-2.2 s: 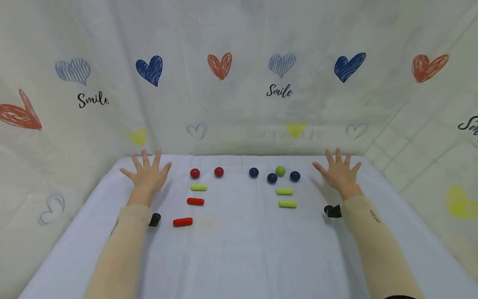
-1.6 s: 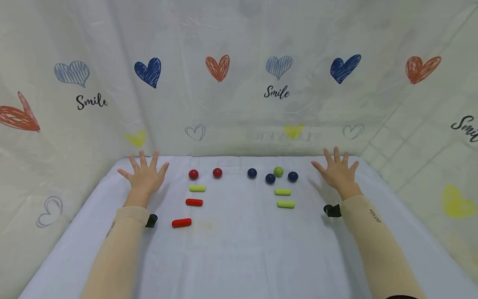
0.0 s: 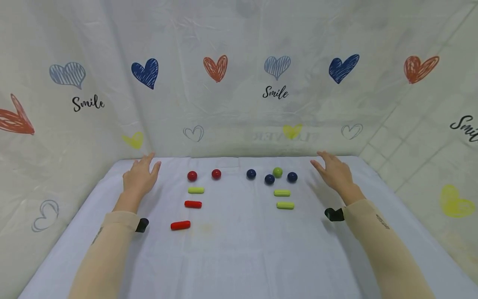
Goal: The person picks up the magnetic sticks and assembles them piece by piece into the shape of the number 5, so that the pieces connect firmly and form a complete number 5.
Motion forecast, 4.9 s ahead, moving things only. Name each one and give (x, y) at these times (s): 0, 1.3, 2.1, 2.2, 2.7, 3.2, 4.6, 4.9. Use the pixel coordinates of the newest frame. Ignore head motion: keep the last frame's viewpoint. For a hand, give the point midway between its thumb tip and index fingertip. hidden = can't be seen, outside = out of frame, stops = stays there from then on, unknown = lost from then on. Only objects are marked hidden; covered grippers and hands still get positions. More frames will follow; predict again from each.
lime green magnetic stick: (196, 190) (196, 190) (196, 190) (196, 190) (196, 190) (196, 190) (207, 186) (212, 186)
dark blue magnetic ball: (292, 178) (292, 178) (292, 178) (292, 178) (292, 177) (292, 177) (287, 175) (280, 175)
left hand: (162, 158) (185, 176) (197, 185) (198, 186) (202, 191) (202, 192) (213, 188) (219, 188)
right hand: (322, 157) (309, 167) (299, 174) (298, 174) (297, 176) (298, 176) (292, 173) (285, 174)

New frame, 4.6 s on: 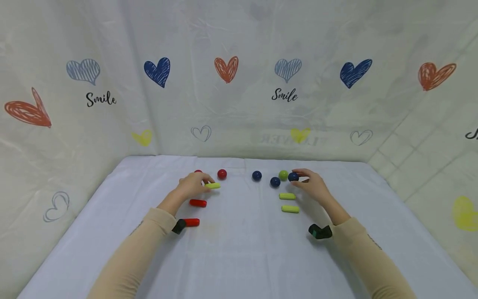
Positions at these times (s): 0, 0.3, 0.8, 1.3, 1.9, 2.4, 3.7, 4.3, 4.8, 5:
lime green magnetic stick: (213, 185) (218, 186) (228, 188) (237, 189) (240, 188) stops
dark blue magnetic ball: (294, 178) (286, 178) (275, 181) (262, 185) (258, 187) stops
left hand: (218, 188) (224, 188) (235, 190) (242, 191) (246, 190) (248, 189) (237, 173) (214, 168) (205, 170) (204, 172)
right hand: (299, 177) (291, 177) (281, 181) (267, 186) (264, 188) stops

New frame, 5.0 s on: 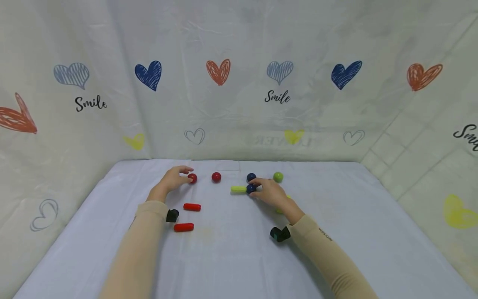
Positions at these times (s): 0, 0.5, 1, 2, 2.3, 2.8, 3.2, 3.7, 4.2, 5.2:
red magnetic ball: (192, 178) (192, 178) (192, 177) (195, 179) (201, 182) (210, 184) (218, 186) (222, 190) stops
left hand: (198, 175) (200, 177) (199, 177) (204, 180) (209, 182) (219, 184) (226, 187) (230, 191) (233, 191) (229, 189)

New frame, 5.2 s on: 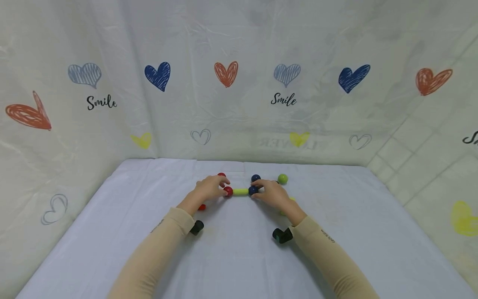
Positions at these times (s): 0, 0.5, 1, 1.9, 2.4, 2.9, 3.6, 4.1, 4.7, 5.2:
red magnetic stick: (192, 226) (192, 226) (192, 226) (192, 226) (193, 223) (200, 215) (220, 206) (225, 202) stops
left hand: (234, 190) (231, 192) (220, 200) (202, 225) (201, 228) (208, 219) (228, 209) (233, 202) stops

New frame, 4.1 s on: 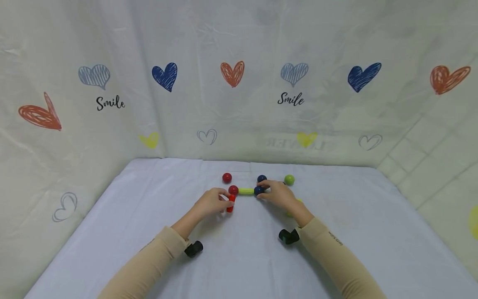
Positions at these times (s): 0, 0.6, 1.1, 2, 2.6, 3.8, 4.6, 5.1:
left hand: (239, 203) (238, 202) (238, 204) (233, 190) (229, 177) (234, 178) (231, 177) (230, 182)

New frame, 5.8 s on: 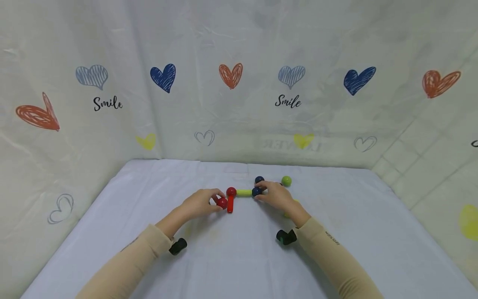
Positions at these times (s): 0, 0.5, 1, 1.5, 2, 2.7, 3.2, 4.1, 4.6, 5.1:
red magnetic ball: (222, 203) (221, 208) (222, 214) (223, 215) (224, 216) (226, 214) stops
left hand: (230, 205) (229, 211) (229, 216) (230, 217) (231, 218) (233, 215) stops
right hand: (262, 193) (259, 187) (240, 196) (236, 198) (236, 198) (236, 199) (239, 195) (288, 199) (297, 203) (294, 200)

